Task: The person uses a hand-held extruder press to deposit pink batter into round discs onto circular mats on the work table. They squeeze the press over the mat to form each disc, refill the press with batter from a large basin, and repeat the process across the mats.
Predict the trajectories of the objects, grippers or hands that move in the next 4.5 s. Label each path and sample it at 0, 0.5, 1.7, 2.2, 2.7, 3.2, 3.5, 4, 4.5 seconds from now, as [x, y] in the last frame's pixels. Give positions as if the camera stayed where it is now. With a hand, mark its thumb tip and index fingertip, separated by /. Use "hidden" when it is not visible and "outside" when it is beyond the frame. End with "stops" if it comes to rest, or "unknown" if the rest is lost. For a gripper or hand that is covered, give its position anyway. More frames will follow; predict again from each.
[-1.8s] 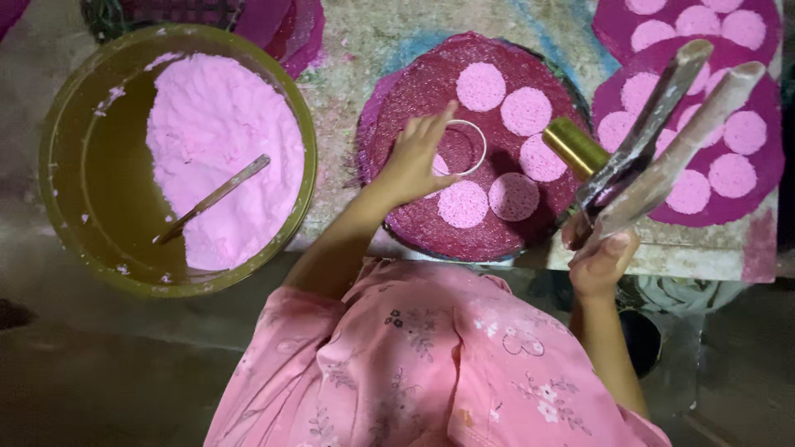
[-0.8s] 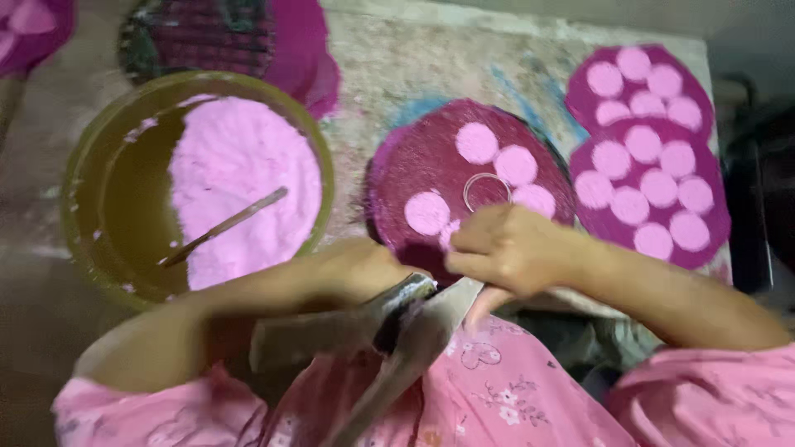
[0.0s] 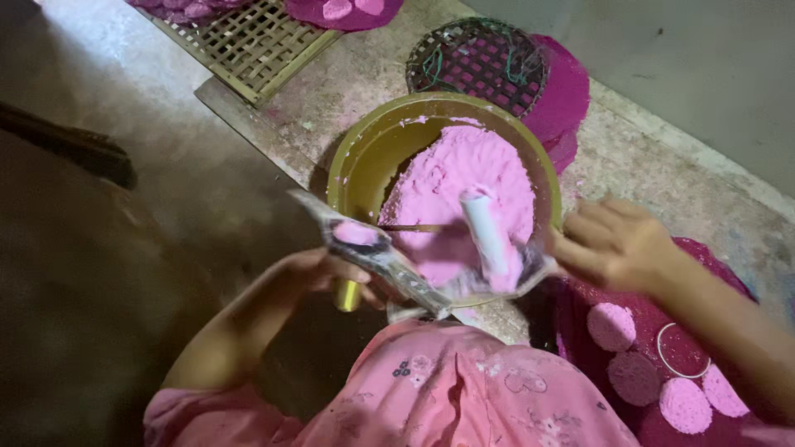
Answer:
metal extruder press with brass barrel: [391, 258] [355, 201] [414, 231] [408, 224] [407, 219] [396, 201] [411, 210] [401, 209] [408, 216]
flat wooden spatula: [416, 227] [419, 229] [508, 236] [466, 237] [467, 233] [475, 216] [453, 209] [443, 206] [430, 221]
left hand: [359, 275]/[402, 263] [378, 216]/[375, 202] [422, 226]/[418, 190] [429, 242]/[420, 208] [425, 230]/[421, 197] [416, 218]/[407, 172] [432, 222]/[429, 180] [419, 226]/[419, 197] [417, 225]/[416, 173]
right hand: [546, 261]/[552, 242] [449, 236]/[447, 221] [548, 248]/[530, 244] [506, 253]/[500, 242] [515, 253]/[507, 239] [522, 242]/[515, 229] [477, 228]/[462, 214] [491, 230]/[478, 212] [481, 242]/[474, 227]

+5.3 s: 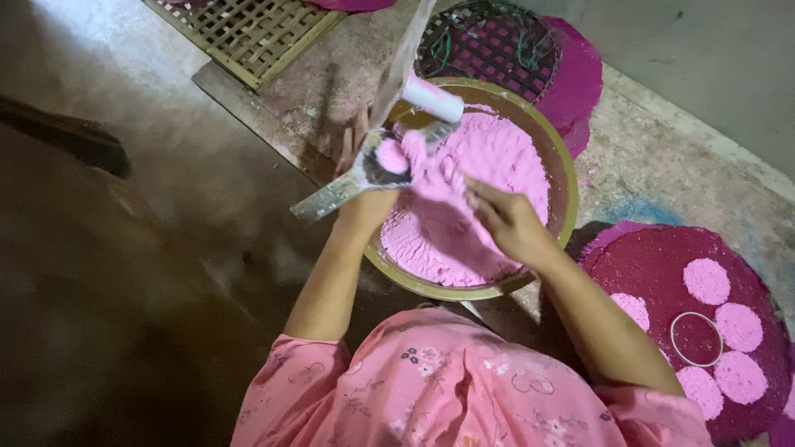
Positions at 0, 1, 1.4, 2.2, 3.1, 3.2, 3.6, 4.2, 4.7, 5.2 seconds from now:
metal extruder press with brass barrel: [383, 155] [539, 303] [612, 398] [781, 433] [746, 381] [742, 371] [716, 370] [729, 358] outside outside
thin white ring mold: [696, 339] [696, 339] [696, 339] [696, 339] [696, 339] [696, 339] [696, 339] [696, 339] [675, 363] [639, 305]
flat wooden spatula: [457, 178] [414, 243] stops
left hand: [407, 158]/[388, 123] [534, 336]/[541, 298] [593, 435]/[626, 390] [717, 305]/[759, 295] [697, 256]/[716, 266] [705, 248]/[721, 258] [681, 254]/[704, 262] [699, 240]/[723, 253] [626, 382]/[660, 327] [608, 330]/[638, 268]
right hand: [466, 206]/[458, 180] [644, 357]/[654, 301] outside/[736, 419] outside [783, 427]/outside [781, 422]/outside [757, 419]/outside [753, 404]/[720, 422] outside outside

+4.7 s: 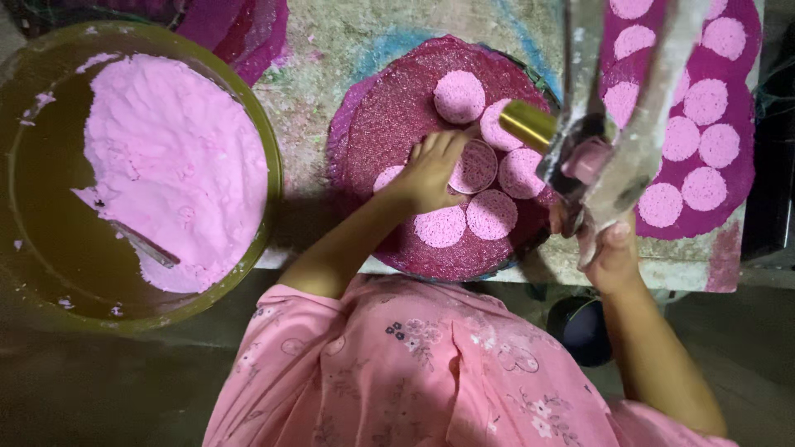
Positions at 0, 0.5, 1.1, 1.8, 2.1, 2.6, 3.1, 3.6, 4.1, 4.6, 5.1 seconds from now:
metal extruder press with brass barrel: [596, 161] [620, 182] [474, 149] [450, 111] [443, 92] [452, 89] [423, 89] [569, 109] [624, 163] [532, 145] [287, 295]
thin white ring mold: [470, 166] [423, 129] [421, 134] [421, 134] [421, 134] [421, 134] [421, 134] [425, 131] [366, 132] [366, 132] [287, 142]
left hand: [465, 200]/[467, 131] [429, 164]/[416, 86] [354, 63]/[431, 32] [337, 41]/[362, 60] [324, 8]/[351, 32] [334, 12]/[359, 33] [303, 2]/[339, 12] [440, 163]/[422, 84] [380, 157]/[355, 83] [390, 164]/[376, 94] [286, 299]/[302, 239]
right hand: [624, 234]/[574, 189] [644, 255]/[598, 203] [538, 180]/[517, 216] [487, 122]/[514, 154] [476, 112]/[494, 106] [486, 103]/[506, 118] [464, 101]/[478, 118] [590, 168]/[547, 154] [638, 222]/[599, 193] [536, 211]/[528, 196] [343, 289]/[338, 232]

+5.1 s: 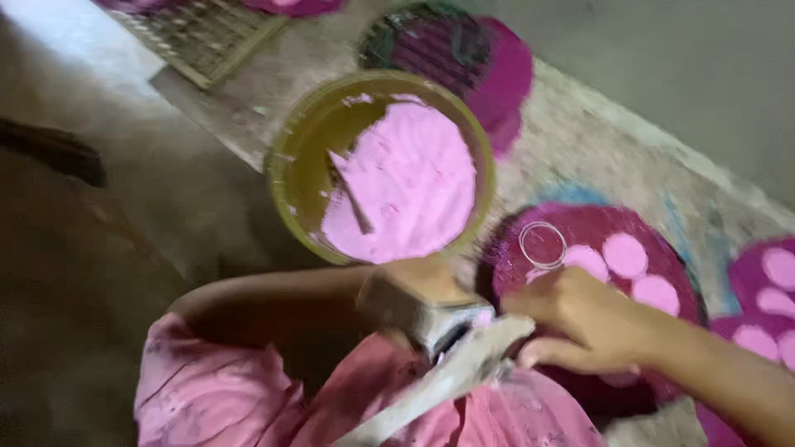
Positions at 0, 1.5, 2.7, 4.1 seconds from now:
metal extruder press with brass barrel: [457, 341] [306, 177] [354, 190] [349, 187]
flat wooden spatula: [349, 195] hidden [379, 189] [341, 175]
left hand: [458, 344]/[493, 309] [332, 172]/[317, 164] [367, 203]/[365, 187] [359, 203]/[352, 150]
right hand: [518, 368]/[526, 323] [388, 202]/[397, 203] [444, 207]/[431, 189] [398, 205]/[396, 194]

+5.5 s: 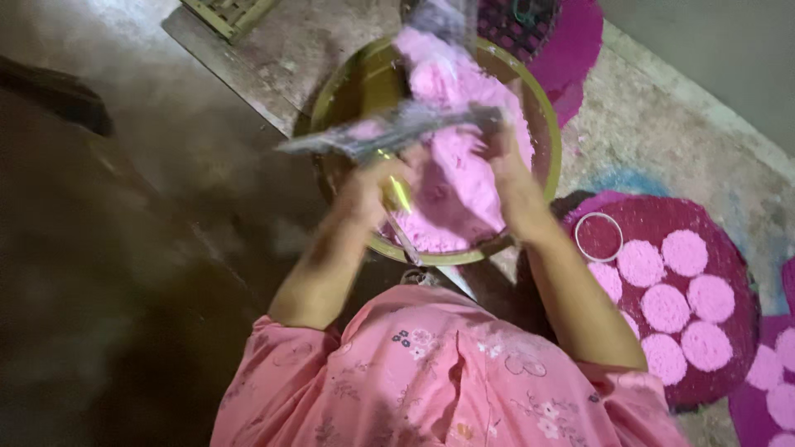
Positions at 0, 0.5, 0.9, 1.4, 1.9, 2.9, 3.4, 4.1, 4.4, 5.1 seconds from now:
metal extruder press with brass barrel: [397, 130] [495, 283] [525, 310] [701, 369] [656, 356] [560, 314] [576, 314] [566, 305] [567, 300] [668, 413]
thin white ring mold: [599, 236] [599, 236] [599, 236] [599, 236] [599, 236] [599, 236] [599, 236] [599, 236] [599, 236] [535, 325]
dark red round mesh mat: [658, 300] [658, 300] [658, 300] [593, 303] [593, 317] [620, 328] stops
left hand: [405, 172]/[414, 163] [488, 295]/[501, 273] [518, 332]/[540, 303] [514, 228]/[513, 201] [485, 343]/[491, 307] [498, 215]/[510, 225] [522, 213]/[528, 226] [517, 207]/[525, 220] [518, 201]/[531, 216] [500, 338]/[528, 328]
right hand: [508, 171]/[504, 115] [558, 344]/[619, 336] [552, 372]/[611, 293] [652, 438]/[645, 377] [631, 428]/[615, 379] [597, 359]/[577, 393] [595, 353]/[594, 375] [592, 342]/[586, 370] [585, 338]/[579, 354] outside/[652, 414]

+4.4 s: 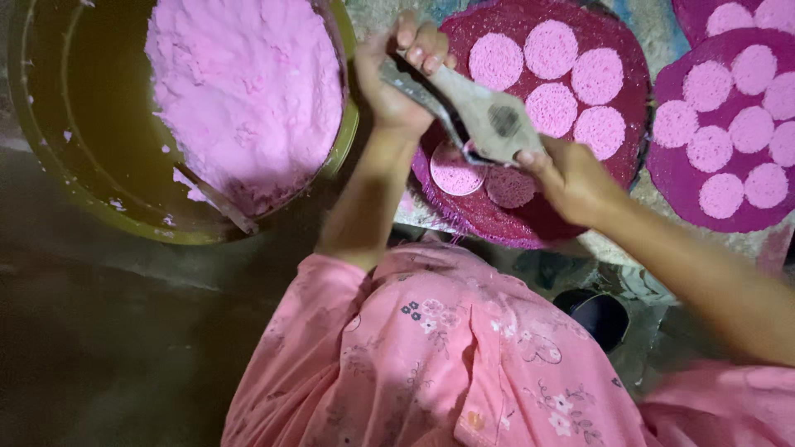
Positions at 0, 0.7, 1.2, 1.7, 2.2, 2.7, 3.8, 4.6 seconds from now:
metal extruder press with brass barrel: [487, 122] [628, 176] [631, 167] [651, 134] [655, 144] [524, 91] [453, 42] [391, 198]
thin white ring mold: [457, 168] [452, 169] [456, 163] [440, 83] [452, 80] stops
left hand: [377, 37]/[402, 47] [451, 198]/[472, 173] [458, 198]/[442, 125] [448, 117]/[417, 31] [403, 78]/[401, 42] [418, 27]/[435, 4] outside [398, 203]/[423, 183]
right hand: [523, 151]/[528, 170] [660, 236]/[616, 185] [659, 225]/[604, 180] [669, 197]/[618, 162] [665, 209]/[618, 176] [574, 122]/[543, 161] [495, 65]/[504, 80] [482, 189]/[478, 97]

